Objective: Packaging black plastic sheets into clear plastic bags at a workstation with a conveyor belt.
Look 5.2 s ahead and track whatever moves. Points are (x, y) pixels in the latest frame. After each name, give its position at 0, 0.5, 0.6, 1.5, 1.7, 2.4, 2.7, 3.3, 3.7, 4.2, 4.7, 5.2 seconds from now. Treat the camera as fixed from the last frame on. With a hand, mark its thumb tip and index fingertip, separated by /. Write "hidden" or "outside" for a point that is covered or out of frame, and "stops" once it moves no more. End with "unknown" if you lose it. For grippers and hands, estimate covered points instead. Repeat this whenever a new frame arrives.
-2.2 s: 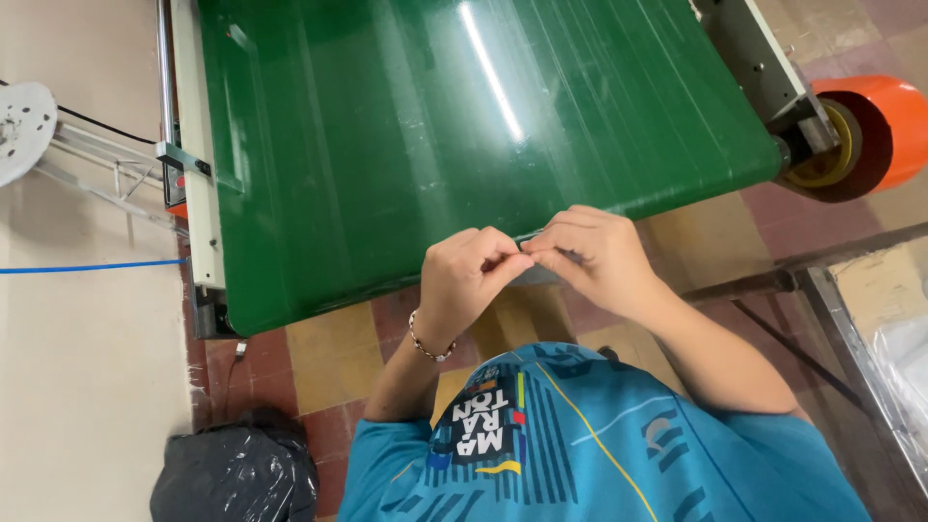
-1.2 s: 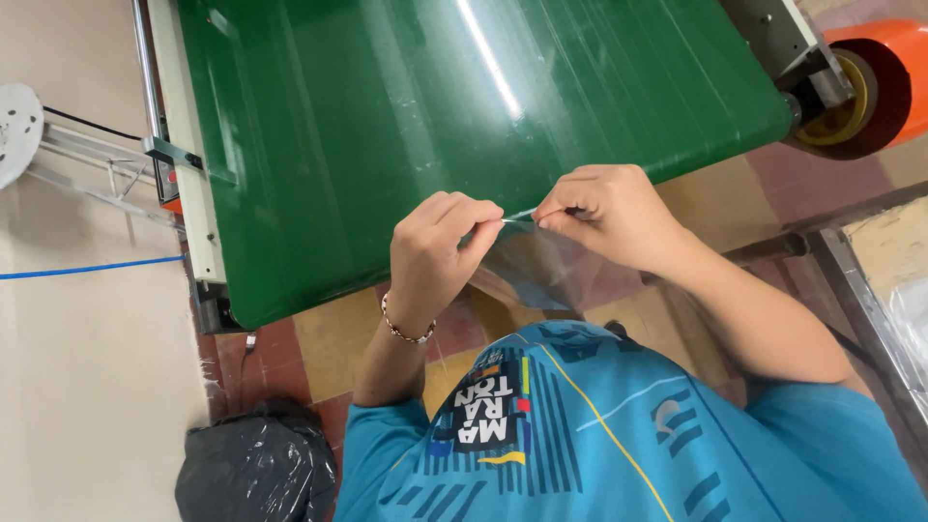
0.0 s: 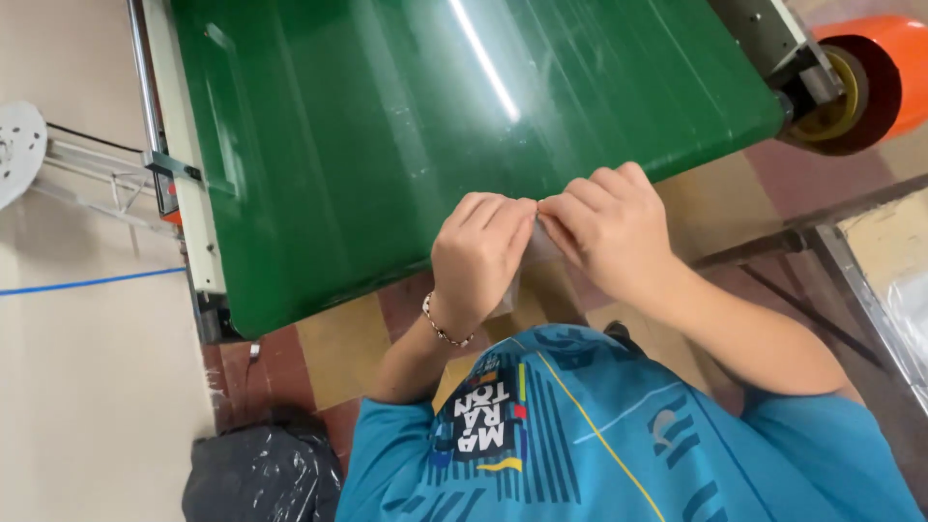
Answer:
clear plastic bag: (534, 254) (549, 245) (558, 255) (551, 230) (530, 223) (555, 209) (550, 184) (552, 218) (562, 207) (588, 203) (592, 215) (602, 169)
left hand: (525, 207)/(533, 209) (530, 208)/(535, 207) (535, 211)/(538, 215) (496, 166)/(504, 158) (502, 148)/(508, 145) (560, 149)/(562, 149) (544, 160)/(522, 167) (542, 169)/(543, 169) (532, 172)/(537, 173) (515, 169)/(522, 156) (551, 219)/(556, 197) (535, 219)/(520, 224)
right hand: (547, 209)/(551, 211) (561, 198)/(566, 205) (560, 200)/(569, 210) (551, 142)/(526, 140) (547, 138)/(550, 150) (585, 171)/(616, 162) (573, 159)/(578, 148) (547, 174)/(547, 167) (545, 178)/(545, 175) (556, 180)/(559, 180) (567, 186)/(565, 189) (590, 172)/(582, 181)

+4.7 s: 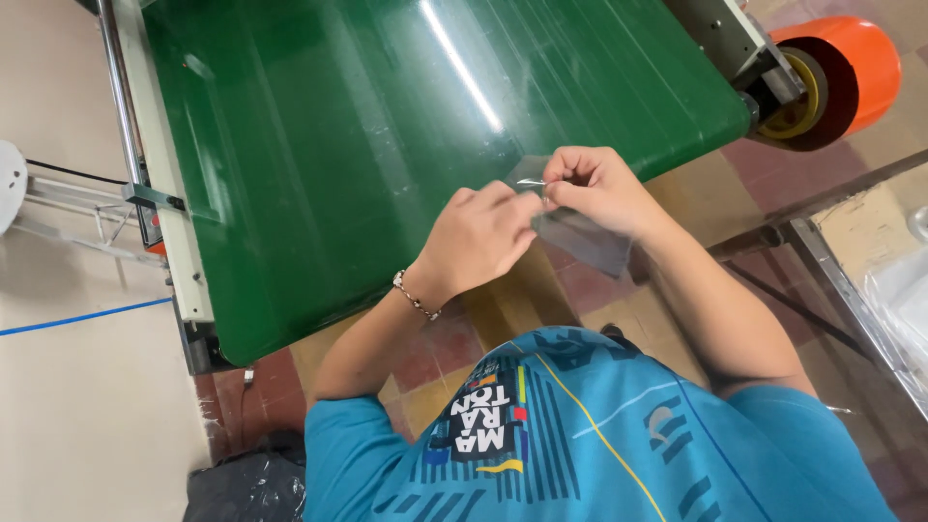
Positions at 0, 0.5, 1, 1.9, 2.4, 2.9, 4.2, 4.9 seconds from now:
clear plastic bag: (573, 220) (575, 173) (530, 209) (492, 117) (480, 116) (438, 121) (383, 91) (359, 82)
left hand: (533, 227)/(536, 204) (518, 227)/(503, 233) (461, 220)/(494, 229) (425, 181)/(460, 121) (378, 130)/(454, 100) (353, 145)/(361, 171) (405, 149)/(398, 146) (406, 132)/(396, 119)
right hand: (547, 193)/(545, 196) (567, 179)/(561, 188) (621, 190)/(619, 181) outside (524, 18)/outside (499, 15)/(498, 2) (502, 21)/(473, 41) (587, 88)/(590, 81)

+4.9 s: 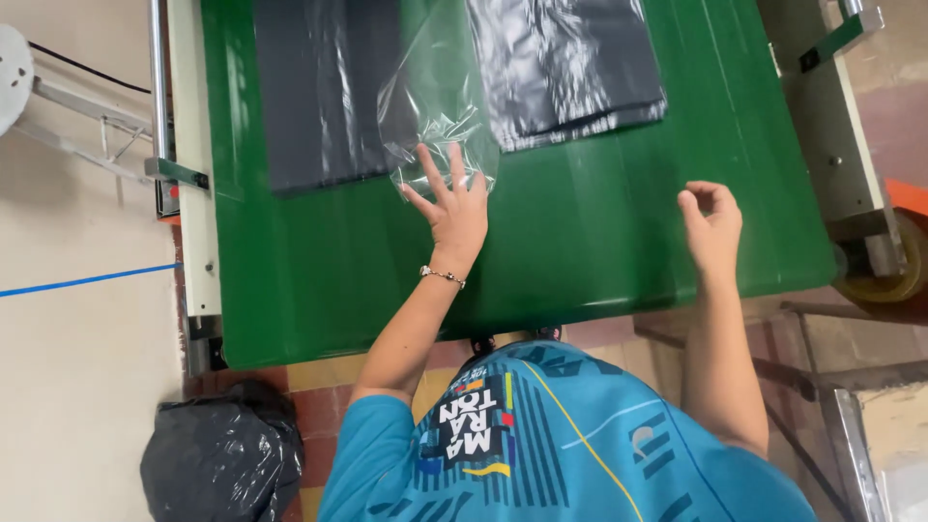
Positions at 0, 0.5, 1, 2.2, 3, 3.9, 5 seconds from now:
clear plastic bag: (435, 104) (443, 121) (459, 125) (478, 93) stops
black plastic sheets: (566, 61) (580, 133) (589, 137) (637, 126) (627, 116) (679, 166) (694, 197)
left hand: (478, 192)/(473, 181) (486, 205)/(476, 193) (495, 195)/(487, 188) (578, 195)/(573, 189) (562, 151)/(548, 167) (662, 172)/(653, 124) (634, 156)/(628, 174)
right hand: (683, 194)/(689, 187) (647, 212)/(704, 205) (687, 214)/(709, 204) (707, 113)/(710, 119) (670, 33)/(676, 33) (736, 194)/(727, 194) (723, 232)/(717, 239)

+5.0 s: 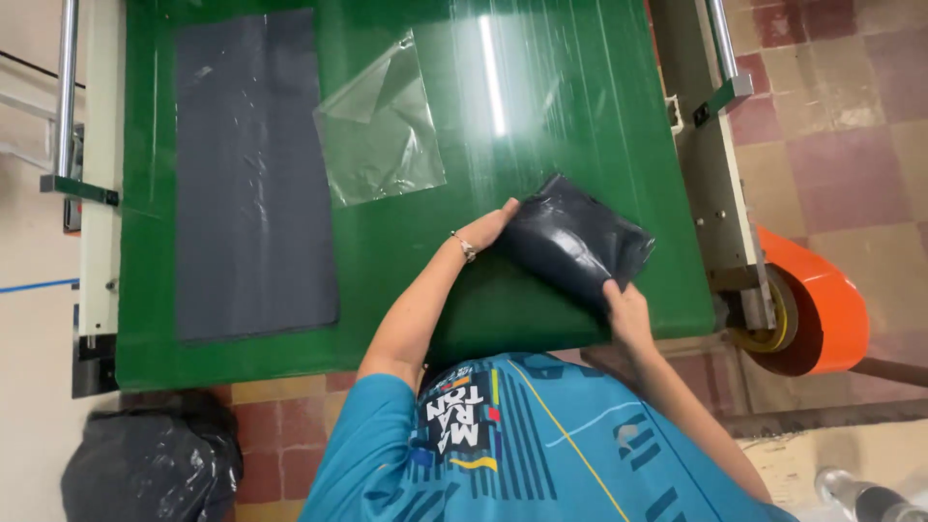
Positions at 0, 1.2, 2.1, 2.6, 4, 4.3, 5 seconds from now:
black plastic sheets: (252, 174) (261, 180) (251, 223) (305, 185) (305, 239) (301, 239) (295, 237)
left hand: (524, 199)/(529, 214) (307, 297)/(303, 285) (143, 358)/(135, 354) (204, 202)/(210, 204) (180, 209)/(187, 211) (173, 212)/(170, 207) (223, 307)/(218, 310)
right hand: (609, 278)/(607, 283) (320, 281)/(311, 251) (288, 316)/(282, 305) (311, 131)/(312, 120) (330, 251)/(293, 228) (312, 270)/(296, 258) (266, 315)/(243, 269)

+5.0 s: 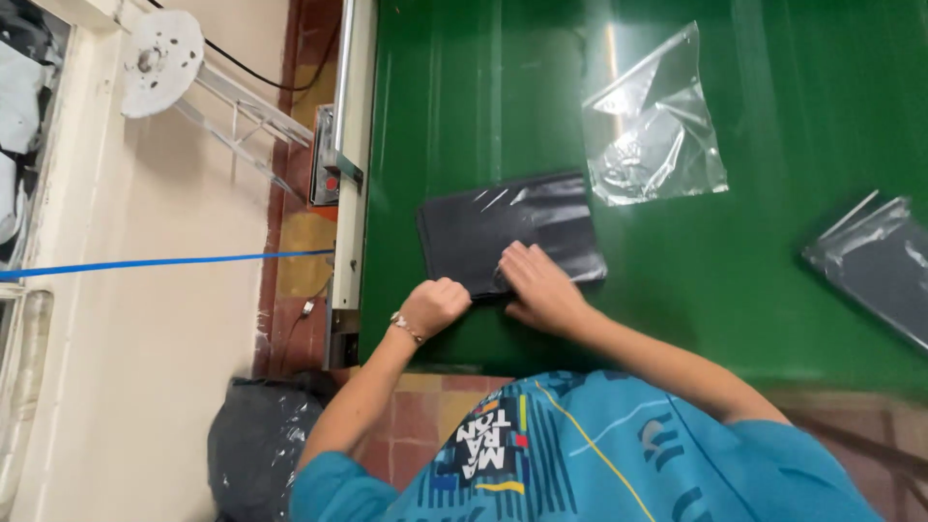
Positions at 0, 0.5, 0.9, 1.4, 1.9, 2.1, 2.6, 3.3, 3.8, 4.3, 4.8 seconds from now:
clear plastic bag: (655, 128) (655, 128) (655, 128) (655, 128) (655, 128) (655, 128) (638, 132) (661, 124) (660, 116) (657, 122) (640, 167)
black plastic sheets: (510, 235) (544, 271) (671, 298) (919, 278) outside (901, 301) (712, 284) (635, 246) (633, 244) (638, 243) (637, 237)
left hand: (467, 298)/(459, 301) (490, 238)/(483, 240) (648, 290)/(632, 275) (876, 227)/(842, 212) outside (830, 238)/(825, 237) (639, 200)/(633, 197) (653, 181)/(651, 179) (666, 176)/(679, 162) (588, 186)/(572, 187) (576, 222)/(570, 216)
right hand: (507, 311)/(500, 262) (582, 296)/(575, 309) (683, 307)/(705, 279) outside outside (912, 296)/(920, 292) (737, 279)/(733, 280) (649, 241)/(671, 224) (646, 231)/(667, 225) (697, 197)/(694, 203) (683, 232)/(683, 237)

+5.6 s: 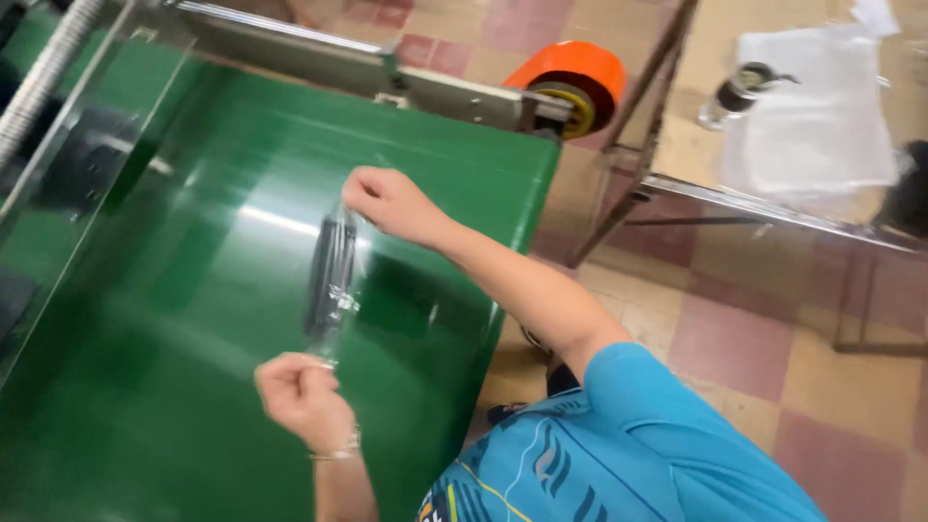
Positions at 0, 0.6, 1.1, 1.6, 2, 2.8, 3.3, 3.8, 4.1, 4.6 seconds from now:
clear plastic bag: (334, 283) hidden hidden (411, 339) (403, 265) (391, 275) (377, 273) (387, 278) (389, 273) (412, 285)
black plastic sheets: (332, 278) hidden hidden (416, 328) (404, 260) (373, 276) (373, 276) (373, 276) (373, 276) (399, 281)
small white paper label: hidden outside (839, 19) outside (599, 233) (468, 296) (404, 287) (384, 292) (380, 236) (401, 259)
right hand: (353, 204)/(368, 215) (872, 41)/(869, 45) (828, 39)/(852, 32) outside (600, 229)/(593, 215) (469, 297)/(471, 296) (417, 287)/(406, 263) (405, 317)/(394, 301) (432, 300)/(418, 271) (486, 242)/(485, 260)

